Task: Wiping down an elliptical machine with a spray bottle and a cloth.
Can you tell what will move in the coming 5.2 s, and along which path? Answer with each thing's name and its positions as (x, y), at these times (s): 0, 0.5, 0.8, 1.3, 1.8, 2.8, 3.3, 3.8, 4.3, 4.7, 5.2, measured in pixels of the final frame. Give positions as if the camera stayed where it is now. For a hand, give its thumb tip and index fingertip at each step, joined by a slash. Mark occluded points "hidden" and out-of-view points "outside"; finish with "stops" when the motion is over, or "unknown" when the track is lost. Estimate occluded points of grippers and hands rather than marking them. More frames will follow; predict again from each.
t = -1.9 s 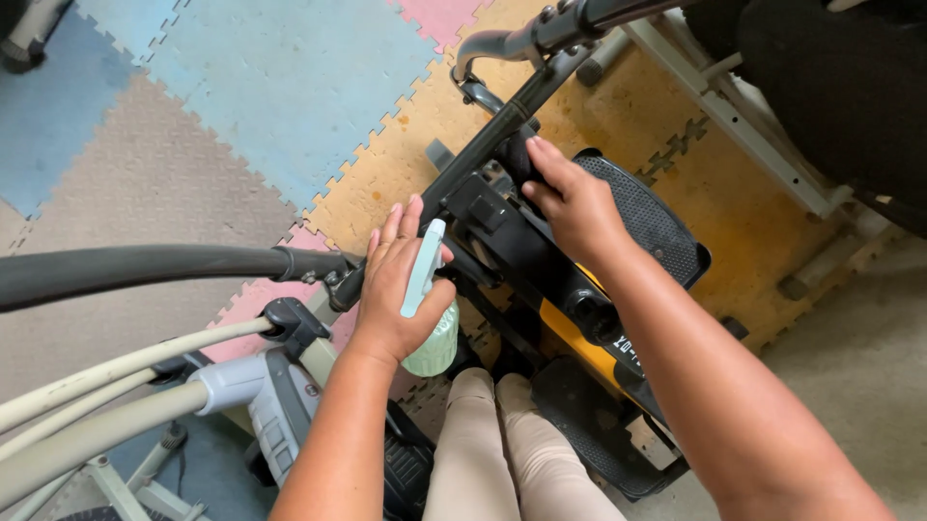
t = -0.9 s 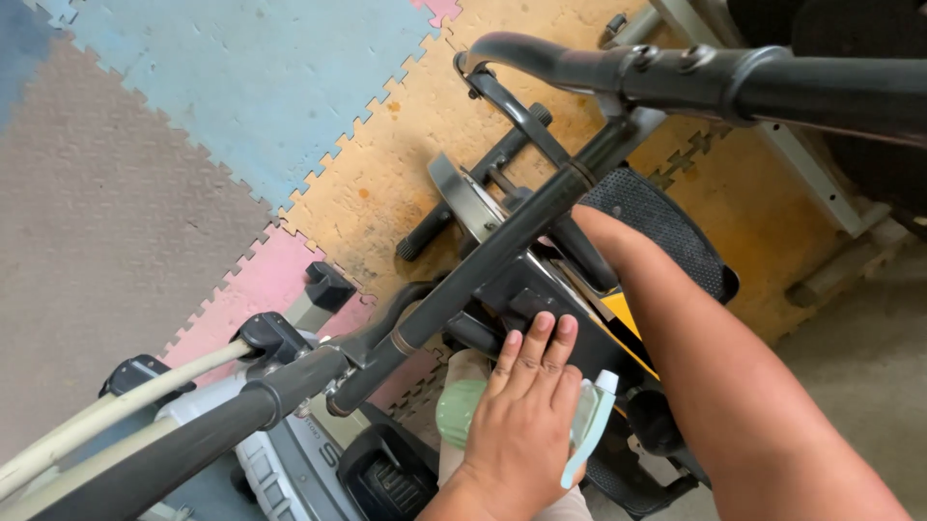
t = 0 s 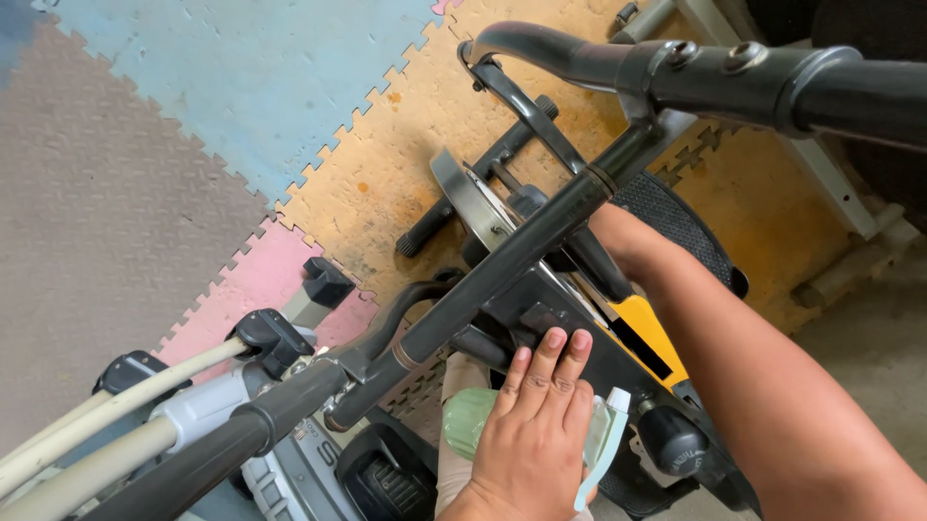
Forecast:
pale green spray bottle: (524, 430) (527, 435) (522, 436) (523, 494) outside outside hidden hidden hidden hidden hidden
black cloth: hidden hidden hidden (680, 312) (302, 398) outside hidden hidden hidden hidden hidden
left hand: (588, 458)/(581, 390) (584, 440)/(580, 396) (576, 433)/(575, 385) (561, 469)/(550, 427) outside/(368, 505) outside unknown
right hand: (541, 226)/(533, 232) (638, 273)/(634, 227) (574, 286)/(571, 248) (716, 363)/(725, 282) (344, 402)/(287, 352) outside unknown

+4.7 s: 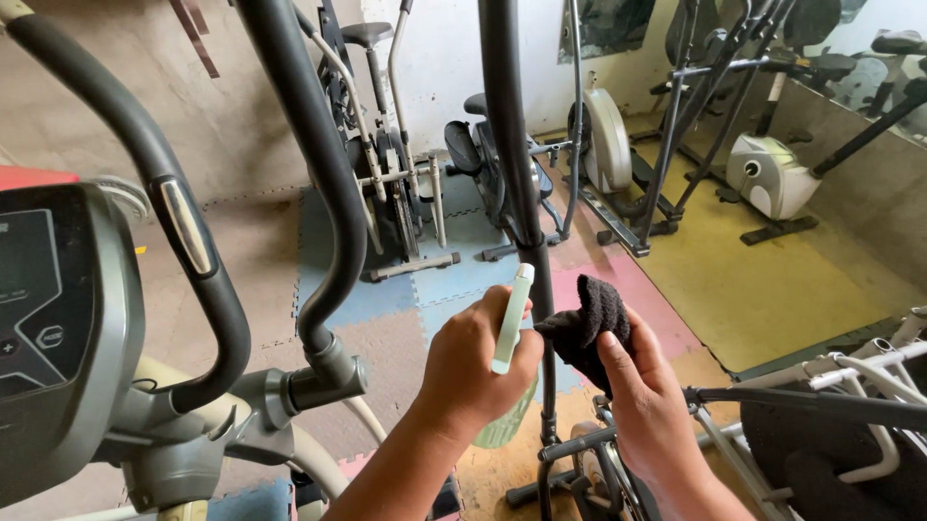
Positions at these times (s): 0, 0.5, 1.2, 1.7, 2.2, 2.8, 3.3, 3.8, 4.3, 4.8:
pale green spray bottle: (505, 365) (494, 309) (467, 307) (505, 351) (520, 412) (468, 337) (441, 229) (438, 205) (446, 169) (455, 186)
black cloth: (587, 330) (595, 282) (520, 165) (588, 260) (617, 297) (621, 218) (608, 11) (548, 20) (517, 14) outside
left hand: (524, 329)/(521, 319) (514, 269)/(510, 250) (487, 270)/(476, 231) (521, 309)/(510, 275) (539, 367)/(525, 323) (486, 288)/(480, 246) (462, 181)/(467, 145) (452, 162)/(463, 132) (466, 147)/(459, 73) (478, 169)/(494, 111)
right hand: (613, 339)/(605, 306) (618, 296)/(610, 259) (512, 188)/(567, 141) (608, 263)/(602, 229) (628, 310)/(634, 258) (668, 168)/(647, 179) outside outside outside outside

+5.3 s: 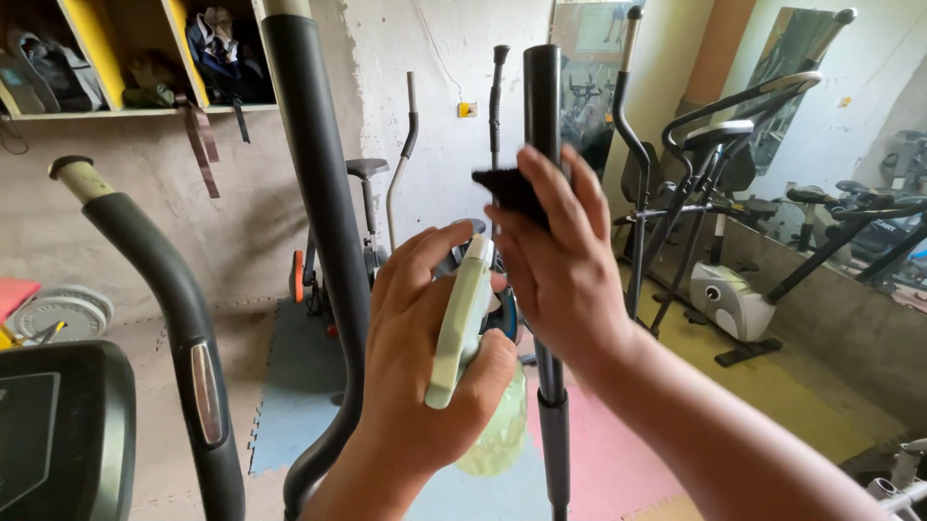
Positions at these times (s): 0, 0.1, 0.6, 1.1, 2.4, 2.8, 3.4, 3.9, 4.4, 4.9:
pale green spray bottle: (475, 369) (478, 373) (504, 369) (499, 368) (497, 446) (479, 444) (504, 462) (506, 481) outside outside
black cloth: (519, 194) (516, 241) (575, 336) (520, 68) (528, 193) (559, 357) (559, 236) (579, 402) (574, 469) (614, 504)
left hand: (493, 341)/(492, 290) (491, 343)/(491, 287) (524, 317)/(530, 274) (522, 319)/(517, 281) (517, 402)/(512, 347) (491, 401)/(483, 359) (527, 428)/(524, 378) (524, 448)/(531, 408) (533, 507)/(521, 467) outside/(548, 517)
right hand: (501, 234)/(495, 209) (505, 282)/(499, 254) (598, 374)/(576, 352) (547, 102)/(551, 32) (509, 233)/(504, 197) (544, 396)/(528, 383) (582, 220)/(572, 174) (605, 414)/(589, 378) (571, 506)/(544, 483) outside/(613, 503)

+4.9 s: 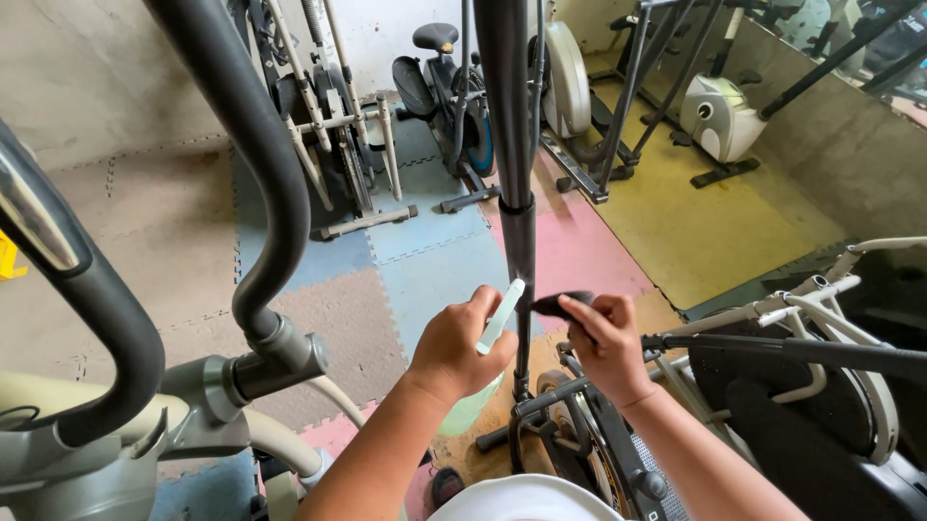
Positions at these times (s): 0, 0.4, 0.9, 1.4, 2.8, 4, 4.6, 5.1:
pale green spray bottle: (481, 362) (465, 355) (460, 357) (471, 345) (479, 337) (646, 390) (704, 418) (685, 405)
black cloth: (562, 304) (503, 228) (541, 320) (536, 226) (532, 252) (684, 343) (670, 344) (658, 345)
left hand: (506, 334)/(496, 313) (486, 329)/(478, 302) (485, 333)/(479, 309) (496, 322)/(490, 296) (499, 324)/(505, 291) (662, 361)/(665, 336) (749, 440)/(707, 353) (649, 376)/(661, 310)
right hand: (572, 327)/(561, 302) (516, 258)/(498, 238) (552, 343)/(528, 327) (541, 232)/(535, 200) (558, 259)/(559, 240) (682, 406)/(684, 371) (680, 424)/(699, 358) (684, 422)/(693, 340)

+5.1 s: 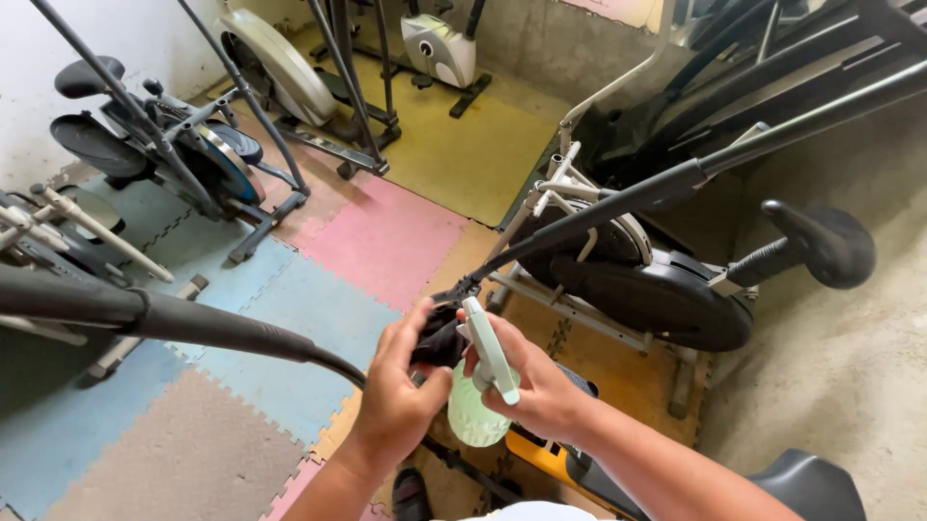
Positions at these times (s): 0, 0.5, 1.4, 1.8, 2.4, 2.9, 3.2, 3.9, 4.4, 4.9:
pale green spray bottle: (482, 379) (437, 381) (343, 432) (328, 425) (380, 394) (399, 390) (414, 382) (421, 374) (435, 378) (402, 401)
black cloth: (439, 336) (361, 368) (42, 406) (158, 373) (270, 362) (156, 332) (253, 317) (272, 268) (258, 267) (340, 350)
left hand: (443, 371)/(428, 299) (321, 365)/(337, 350) outside (93, 402)/(114, 330) (289, 365)/(236, 347) (157, 353)/(92, 306) (284, 324)/(218, 316) (301, 327)/(286, 279) (298, 340)/(296, 303) (345, 403)/(351, 376)
right hand: (486, 398)/(465, 313) (421, 387)/(396, 332) (325, 437)/(270, 395) (300, 423)/(257, 396) (350, 386)/(334, 357) (366, 384)/(352, 350) (386, 373)/(367, 345) (396, 367)/(378, 335) (408, 379)/(392, 345) (387, 406)/(357, 378)

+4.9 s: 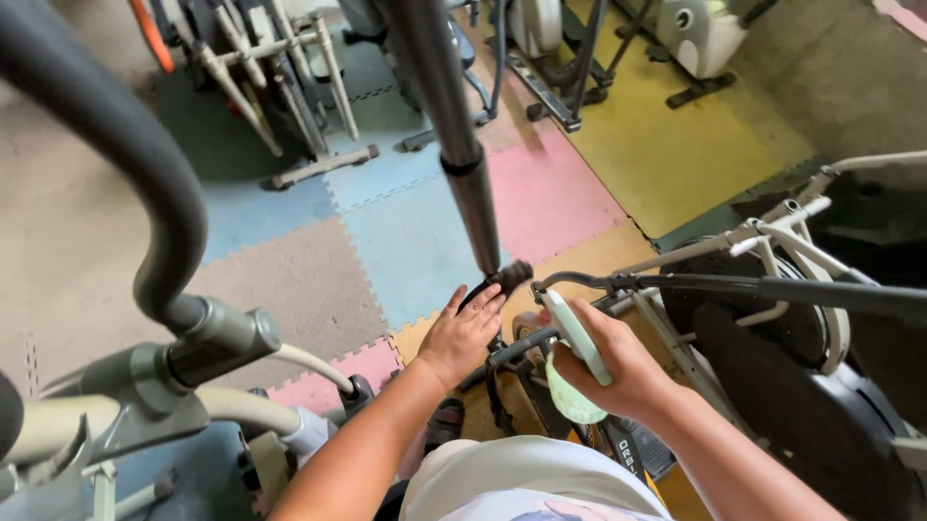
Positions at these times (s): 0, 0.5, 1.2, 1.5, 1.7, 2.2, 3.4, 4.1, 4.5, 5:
pale green spray bottle: (575, 362) (550, 373) (552, 362) (558, 366) (554, 361) (560, 373) (615, 450) (579, 387) (564, 346) (577, 345)
black cloth: (500, 281) (469, 317) (501, 307) (495, 283) (485, 284) (483, 309) (469, 374) (464, 331) (496, 263) (503, 302)
left hand: (484, 328)/(498, 308) (443, 303)/(455, 298) (512, 309)/(491, 304) (463, 277)/(485, 274) (448, 262)/(473, 262) (471, 285)/(483, 286) (443, 369)/(484, 353) (470, 326)/(471, 315) (479, 250)/(494, 241) (489, 288)/(505, 301)
right hand: (557, 358)/(543, 319) (521, 364)/(516, 339) (529, 351)/(530, 327) (537, 361)/(533, 339) (533, 362)/(525, 334) (538, 369)/(531, 343) (589, 445)/(573, 412) (551, 373)/(541, 343) (544, 333)/(540, 310) (563, 336)/(560, 312)

